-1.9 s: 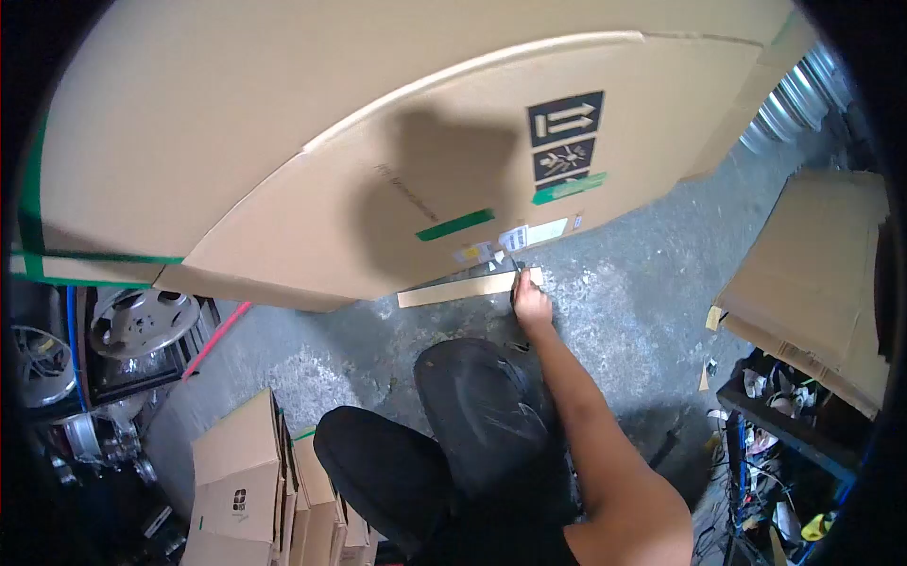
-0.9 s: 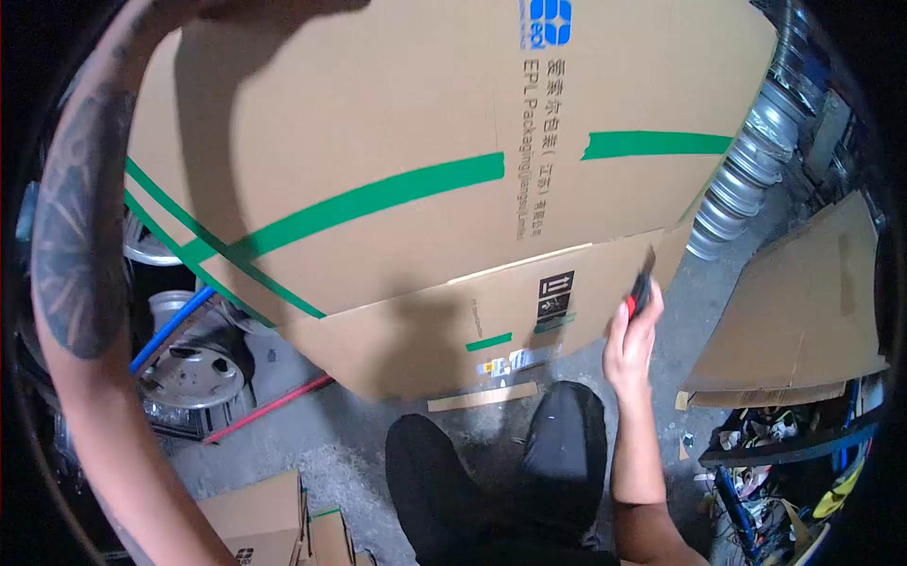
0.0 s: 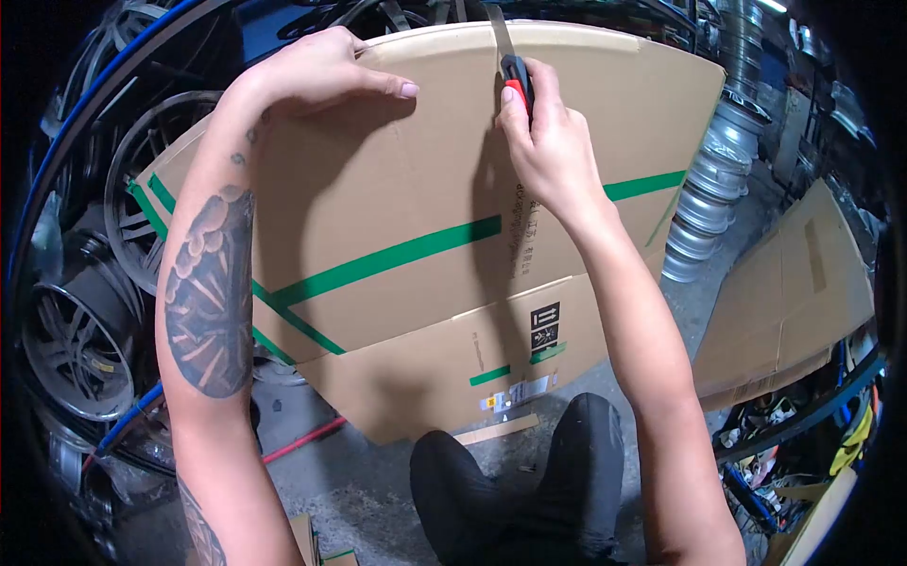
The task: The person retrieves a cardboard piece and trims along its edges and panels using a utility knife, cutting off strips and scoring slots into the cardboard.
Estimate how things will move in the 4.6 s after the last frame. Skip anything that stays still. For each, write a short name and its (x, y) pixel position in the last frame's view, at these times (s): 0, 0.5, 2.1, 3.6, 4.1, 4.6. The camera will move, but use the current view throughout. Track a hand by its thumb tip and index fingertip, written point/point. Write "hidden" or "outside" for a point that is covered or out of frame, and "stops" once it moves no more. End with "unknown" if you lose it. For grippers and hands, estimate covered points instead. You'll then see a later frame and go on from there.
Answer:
black and red utility knife: (514, 75) (511, 75) (502, 324) hidden hidden (520, 439)
large cardboard sheet with green-taped edge: (432, 243) (424, 245) (393, 261) hidden hidden (300, 312)
left hand: (410, 97)/(367, 86) (413, 100)/(378, 75) (376, 71)/(346, 93) unknown
right hand: (509, 92)/(519, 73) (505, 93)/(515, 76) (500, 333)/(510, 319) unknown

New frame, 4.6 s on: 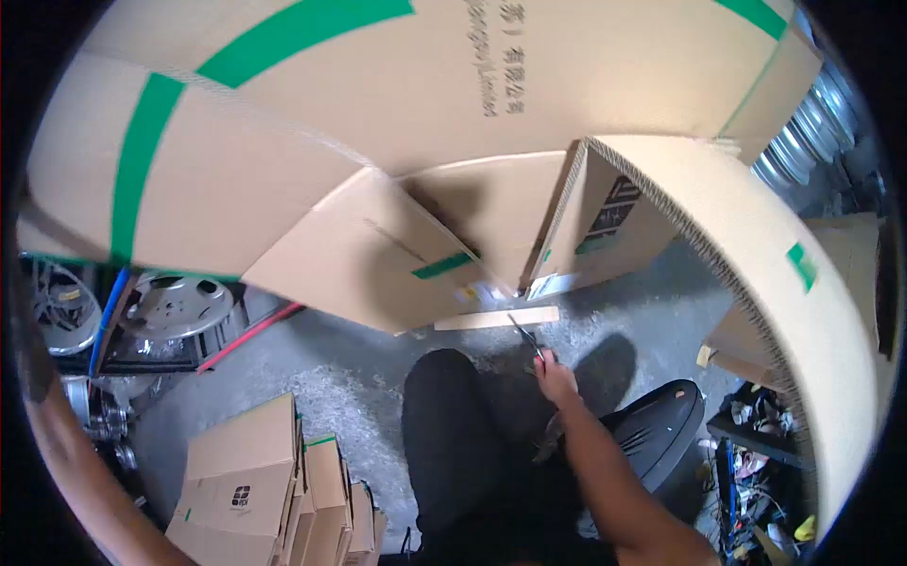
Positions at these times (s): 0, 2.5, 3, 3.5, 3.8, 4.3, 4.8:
black and red utility knife: (534, 344) hidden outside outside outside outside outside
narrow cardboard strip: (496, 318) (520, 357) (419, 284) (280, 198) (217, 129) (250, 90) (252, 87)
large cardboard sheet with green-taped edge: (241, 170) (391, 147) (266, 66) (209, 128) (232, 95) (261, 86) (224, 132)
cardboard panel with blue logo and black shipping symbols: (758, 241) (758, 241) (758, 241) (758, 241) (758, 241) (758, 241) (725, 42)
right hand: (536, 357)/(544, 351) outside (449, 8)/outside (445, 12)/outside outside outside (717, 49)/outside

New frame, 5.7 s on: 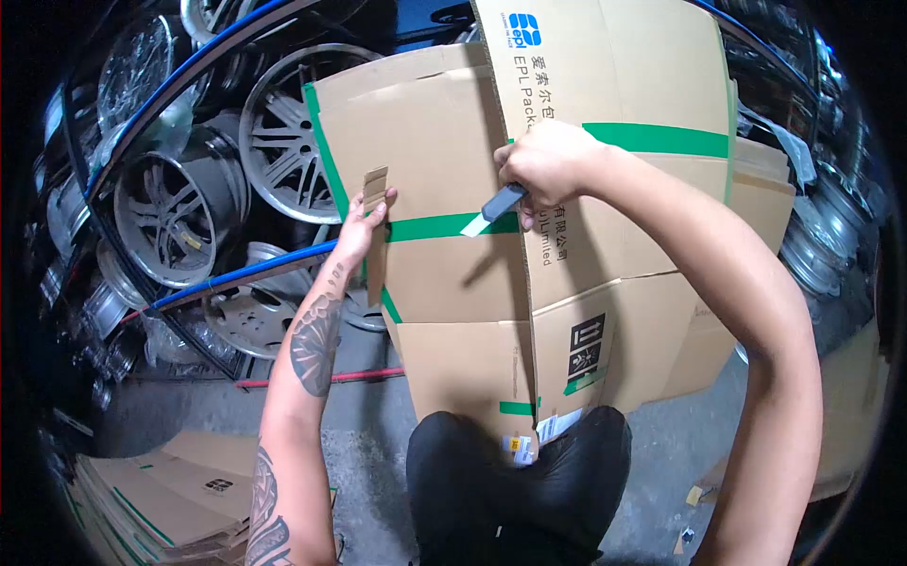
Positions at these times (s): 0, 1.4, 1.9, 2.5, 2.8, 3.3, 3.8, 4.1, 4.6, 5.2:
black and red utility knife: (502, 204) (525, 41) (488, 56) (593, 77) (591, 79) (611, 99) (605, 103) (602, 117) (599, 127) (599, 131)
narrow cardboard strip: (376, 235) (400, 295) (399, 175) (467, 91) (473, 101) (487, 101) (489, 94) stops
cardboard panel with blue logo and black shipping symbols: (624, 163) (538, 233) (529, 243) stops
left hand: (385, 203)/(392, 190) (415, 292)/(393, 284) (436, 158)/(442, 144) (398, 113)/(351, 116) (388, 111)/(357, 111) (387, 108)/(356, 116) (386, 102)/(377, 109) (387, 102)/(373, 123) (396, 101)/(361, 118) (400, 118)/(378, 104)
right hand: (533, 213)/(536, 186) (511, 73)/(532, 51) (479, 88)/(488, 69) (581, 93)/(584, 90) (588, 96)/(592, 86) (588, 103)/(614, 93) (592, 106)/(601, 89) (605, 125)/(599, 93) (602, 135)/(597, 90) (599, 140)/(596, 92)

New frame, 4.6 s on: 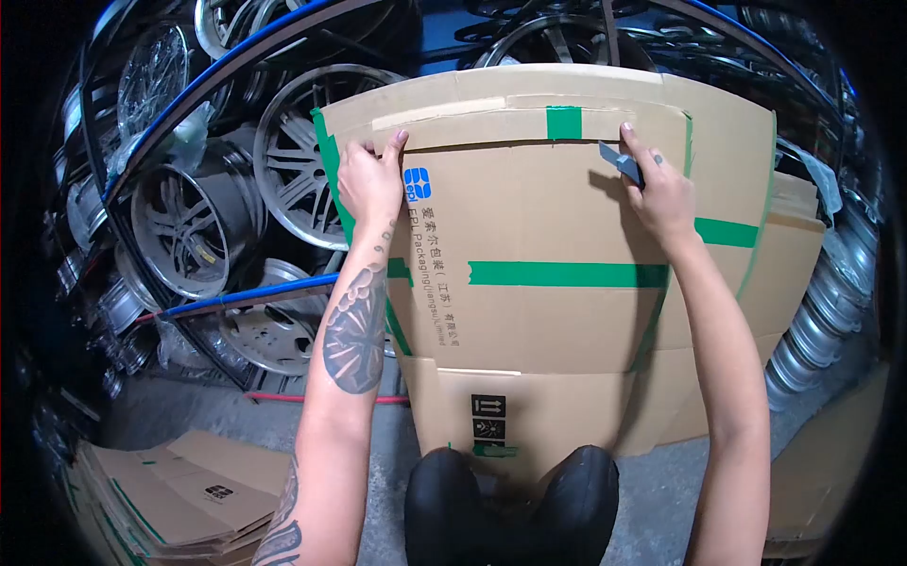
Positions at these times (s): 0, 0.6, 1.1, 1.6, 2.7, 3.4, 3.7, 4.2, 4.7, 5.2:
black and red utility knife: (625, 166) (625, 171) (633, 168) (652, 173) (652, 150) (647, 141) (640, 130) (639, 130) (640, 148) (661, 187)
narrow cardboard strip: (505, 126) (507, 125) (508, 128) (506, 127) (526, 125) (525, 125) (526, 125) (529, 124) (528, 126) (525, 147)
left hand: (403, 133)/(367, 150) (407, 152)/(384, 135) (563, 152)/(559, 120) (597, 132)/(580, 92) (593, 128)/(579, 91) (594, 128)/(580, 91) (593, 128)/(579, 91) (593, 128)/(579, 92) (594, 127)/(581, 93) (594, 126)/(589, 85)
right hand: (628, 175)/(623, 124) (625, 180)/(623, 126) (630, 179)/(625, 126) (637, 176)/(635, 139) (648, 175)/(666, 139) (644, 157)/(658, 142) (639, 150)/(653, 132) (638, 151)/(652, 130) (638, 169)/(655, 147) (652, 198)/(654, 184)

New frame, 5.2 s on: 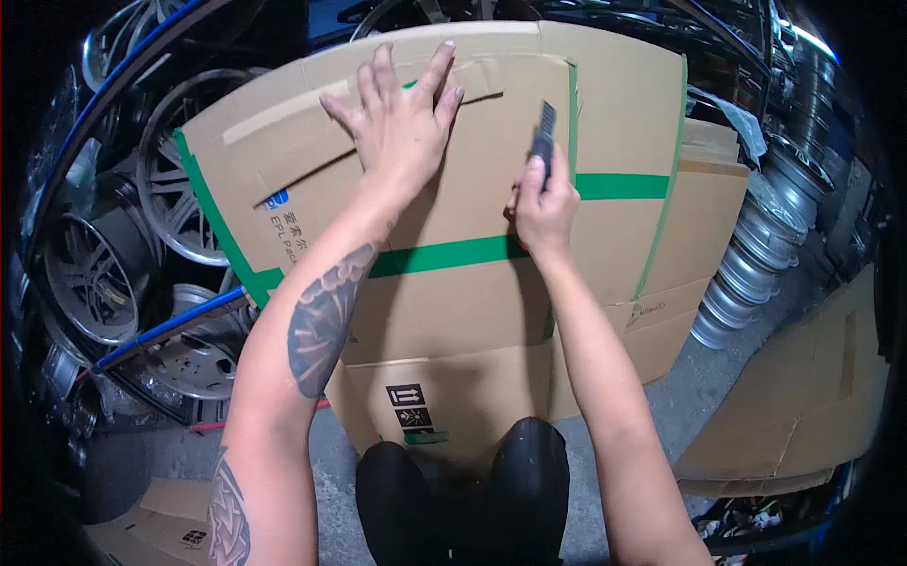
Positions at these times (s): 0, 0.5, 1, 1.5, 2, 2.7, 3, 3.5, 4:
black and red utility knife: (543, 146) (529, 164) (531, 160) (539, 161) (545, 167) (532, 193) (536, 149) (520, 139) (521, 136)
narrow cardboard strip: (371, 127) (489, 180) (486, 180) (487, 179) (489, 174) (495, 184) (501, 205) stops
left hand: (452, 89)/(442, 45) (485, 90)/(471, 51) (490, 149)/(475, 72) (482, 140)/(478, 72) (485, 149)/(485, 73) (493, 166)/(485, 72) (502, 188)/(496, 96) stops
right hand: (531, 159)/(534, 143) (505, 173)/(525, 156) (489, 179)/(522, 163) (528, 179)/(540, 156) (520, 178)/(538, 159) (528, 209)/(543, 182) (532, 169)/(546, 139) (516, 165)/(535, 127) (522, 158)/(538, 124)

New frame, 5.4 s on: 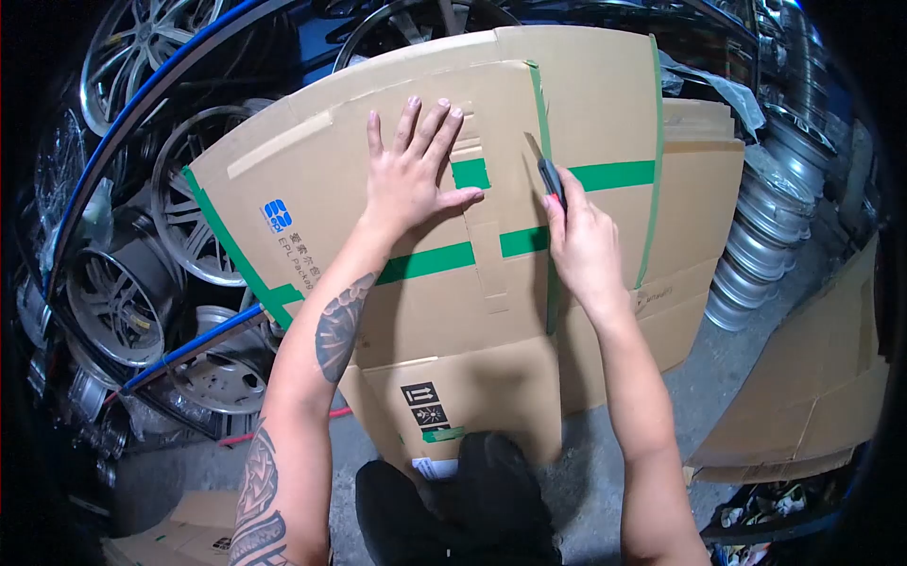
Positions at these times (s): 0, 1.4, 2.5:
black and red utility knife: (548, 175) (481, 134) (492, 188)
right hand: (551, 199)/(561, 170) (491, 189)/(496, 131) (499, 218)/(501, 177)

